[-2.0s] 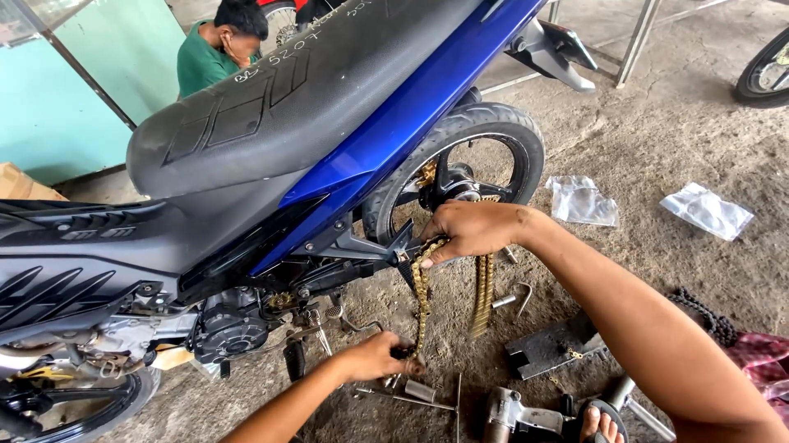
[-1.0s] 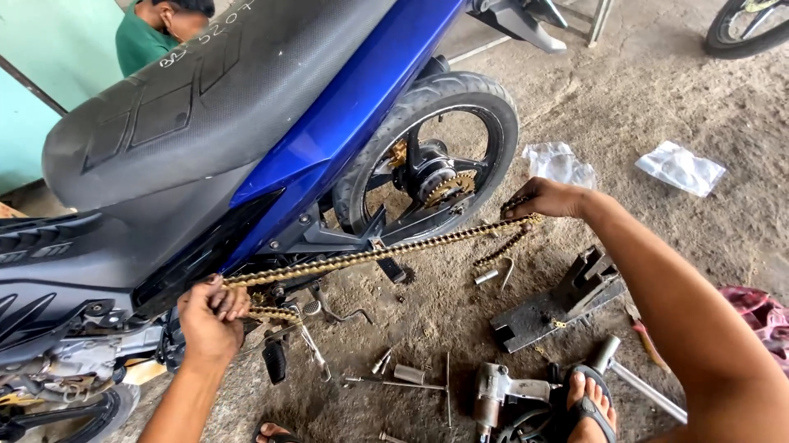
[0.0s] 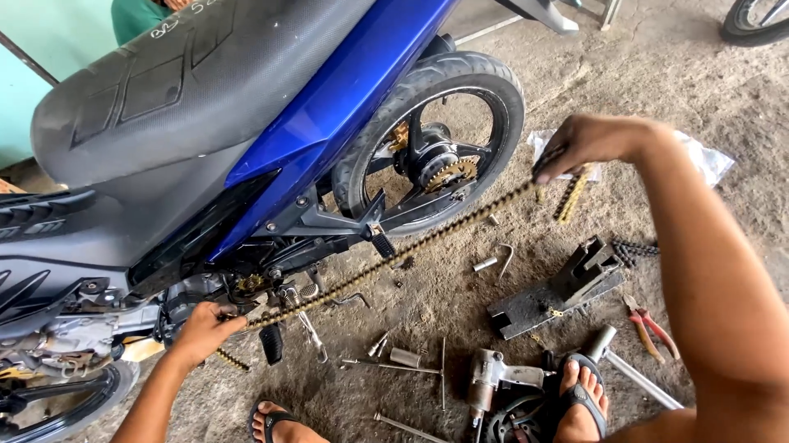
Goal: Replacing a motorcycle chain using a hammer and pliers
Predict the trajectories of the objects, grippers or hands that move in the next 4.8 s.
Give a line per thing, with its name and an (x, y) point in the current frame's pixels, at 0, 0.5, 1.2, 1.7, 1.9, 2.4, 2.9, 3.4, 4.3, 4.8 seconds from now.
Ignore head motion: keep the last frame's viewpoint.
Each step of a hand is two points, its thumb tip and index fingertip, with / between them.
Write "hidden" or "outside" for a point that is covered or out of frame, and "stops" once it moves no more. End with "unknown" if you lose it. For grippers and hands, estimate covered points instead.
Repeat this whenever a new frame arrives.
gold motorcycle chain: (413, 247) (392, 227) (369, 201) (389, 194) (389, 195) (392, 196) (390, 199) (391, 190) (338, 238) (321, 247)
left hand: (246, 319)/(234, 311) (235, 296)/(225, 291) (212, 279)/(205, 277) (203, 276)/(196, 277) (202, 278)/(196, 276) (203, 278)/(198, 276) (202, 275)/(198, 274) (191, 276)/(190, 277) (108, 303)/(109, 323) (112, 289)/(108, 302)
right hand: (539, 176)/(544, 168) (495, 181)/(498, 176) (461, 146)/(471, 142) (454, 152)/(460, 147) (459, 155)/(459, 148) (529, 136)/(528, 148) (466, 172)/(469, 168) (487, 113)/(477, 110) (459, 160)/(453, 159) (424, 306)/(436, 304)

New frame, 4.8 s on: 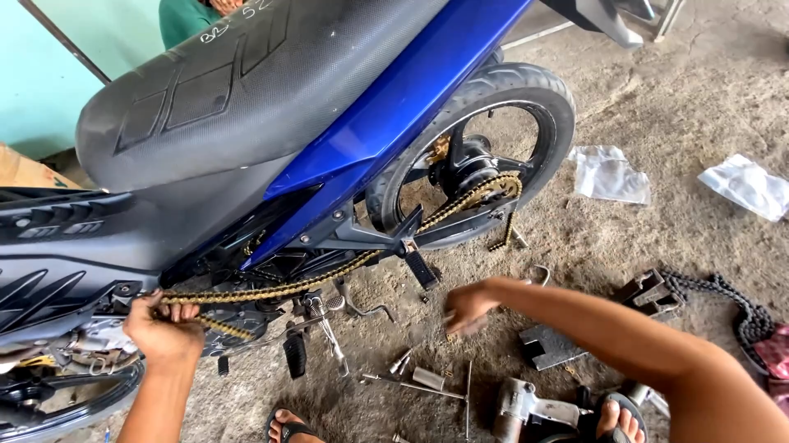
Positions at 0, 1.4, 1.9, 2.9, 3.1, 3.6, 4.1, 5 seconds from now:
gold motorcycle chain: (357, 262) (382, 222) (392, 224) (423, 220) (425, 219) (421, 221) (333, 260) (377, 226)
left hand: (156, 294)/(152, 307) (254, 308)/(253, 309) (272, 313)/(276, 290) (275, 301)/(266, 300) (277, 299)/(268, 300) (282, 296)/(269, 298) (280, 296)/(268, 296) (274, 298)/(263, 295)
right hand: (458, 330)/(470, 329) (465, 152)/(472, 132) (520, 122)/(531, 121) (504, 152)/(509, 156) (495, 141)/(500, 145) (501, 182)/(499, 178) (362, 291)/(364, 288) (323, 239)/(329, 236)

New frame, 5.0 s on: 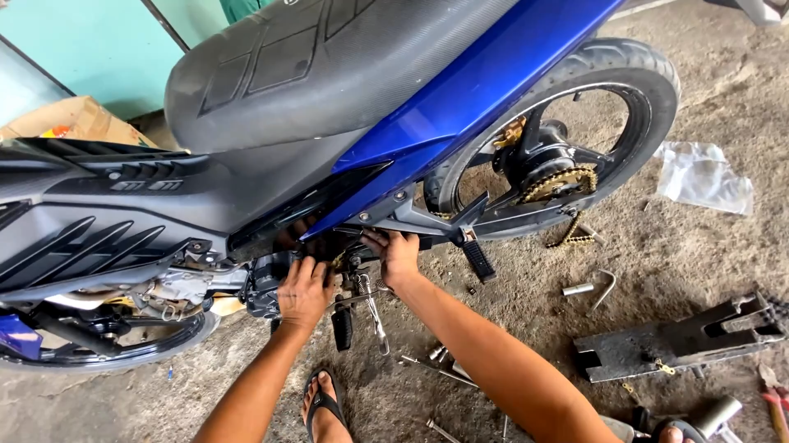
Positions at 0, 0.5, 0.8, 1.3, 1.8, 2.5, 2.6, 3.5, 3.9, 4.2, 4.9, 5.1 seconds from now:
gold motorcycle chain: (441, 215) (438, 215) (437, 217) (437, 215) (438, 214) (437, 214) (438, 214) (438, 212) (437, 211) (435, 210) (370, 239) (379, 241)
left hand: (331, 272)/(322, 268) (326, 264)/(320, 265) (331, 266)/(324, 270) (331, 268)/(325, 272) (327, 273)/(325, 265) (318, 278)/(320, 265) (317, 280)/(326, 267) (318, 284)/(321, 270) (317, 284)/(318, 270) (317, 281)/(318, 271) (318, 280)/(324, 265) (328, 282)/(335, 265)
right hand: (387, 221)/(391, 219) (385, 220)/(392, 218) (384, 224)/(398, 218) (380, 223)/(396, 216) (378, 225)/(390, 217) (375, 229)/(380, 229) (372, 228)/(379, 231) (357, 240)/(363, 241) (345, 250)/(351, 245) (350, 248)/(354, 249) (385, 268)/(384, 267) (387, 271)/(391, 265)

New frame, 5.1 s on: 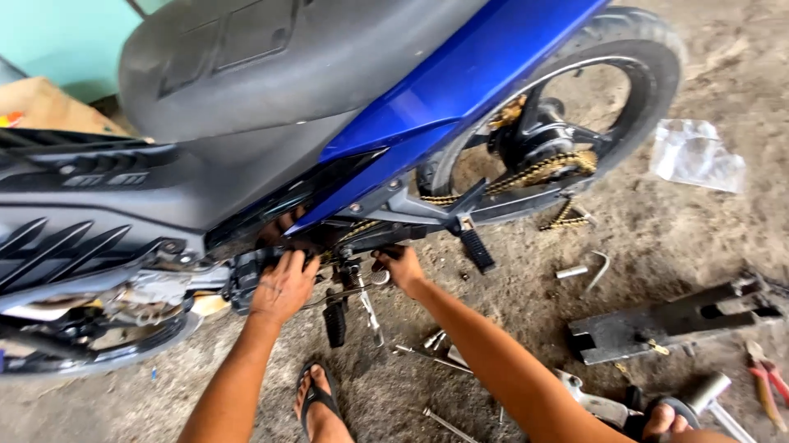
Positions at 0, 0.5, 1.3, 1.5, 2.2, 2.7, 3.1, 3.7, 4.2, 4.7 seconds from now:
gold motorcycle chain: (362, 229) (362, 224) (432, 199) (435, 200) (434, 188) (365, 221) stops
right hand: (373, 260)/(378, 252) (477, 236)/(475, 242) (618, 121)/(623, 119) (579, 115)/(584, 109) (502, 186)/(511, 180) (367, 258)/(365, 256) (348, 263)/(353, 245) (347, 267)/(355, 251) (348, 267)/(354, 253) (342, 263)/(349, 250)

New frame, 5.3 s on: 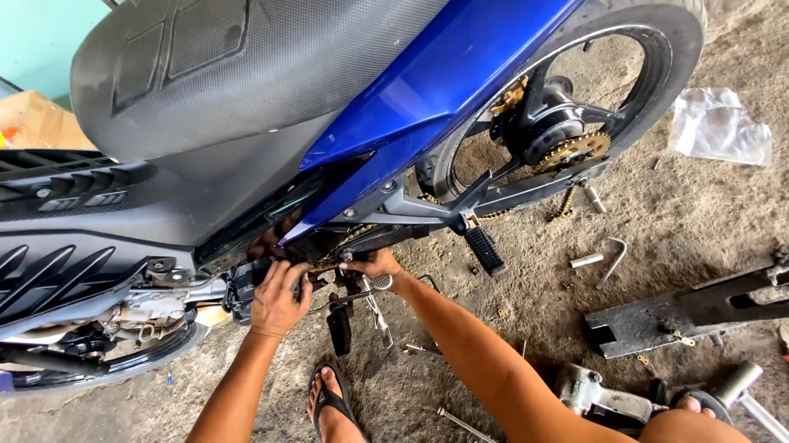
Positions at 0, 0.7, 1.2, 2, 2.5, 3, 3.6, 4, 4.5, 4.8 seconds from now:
gold motorcycle chain: (360, 231) (375, 231) (357, 229) (424, 204) (425, 208) (436, 200) (426, 202) (420, 201) stops
left hand: (302, 275)/(307, 267) (431, 332)/(435, 329) (448, 283)/(434, 291) (446, 261)/(436, 262) (447, 262)/(444, 259) (447, 263)/(444, 261) (446, 262)/(448, 260) (444, 254)/(441, 257) stops
right hand: (344, 269)/(352, 260) (437, 254)/(434, 246) (482, 250)/(481, 243) (596, 181)/(599, 160) (601, 169)/(590, 169) (694, 74)/(687, 66) (581, 195)/(590, 170) (510, 219)/(516, 216) (481, 284)/(479, 282) (483, 313)/(487, 309)

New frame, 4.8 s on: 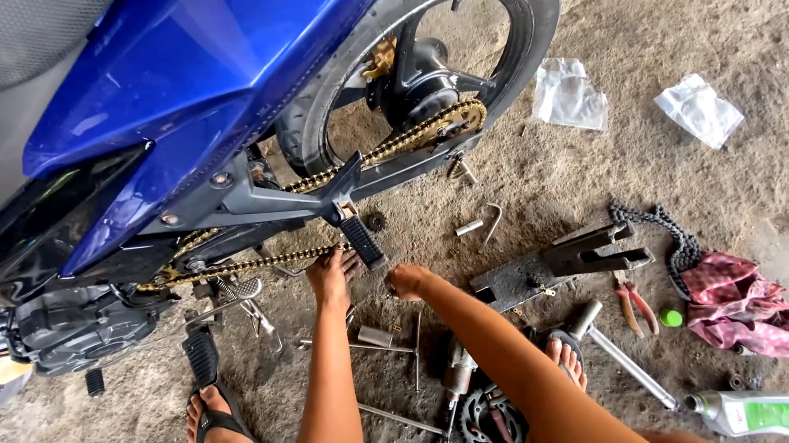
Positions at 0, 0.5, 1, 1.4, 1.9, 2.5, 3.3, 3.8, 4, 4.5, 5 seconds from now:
gold motorcycle chain: (303, 185) (291, 183) (284, 184) (287, 186) (303, 187) (307, 188) (305, 190) (307, 186) (301, 193) (288, 199) (288, 196)
left hand: (336, 247)/(336, 252) (334, 251)/(337, 258) (330, 255)/(330, 257) (335, 252)/(336, 254) (342, 247)/(343, 254) (351, 256)/(345, 259) (359, 250)/(350, 255) (361, 256)/(355, 251) (361, 257)/(362, 252) (368, 243)/(370, 251) (351, 239)/(357, 242)
right hand: (390, 295)/(394, 291) (381, 343)/(366, 329) (445, 269)/(443, 270) (446, 259)/(449, 260) (429, 253)/(431, 245) (374, 240)/(373, 235) (368, 235)/(368, 233) (376, 227)/(377, 226) (431, 187)/(439, 183) (418, 181)/(420, 179) (377, 197)/(379, 201)

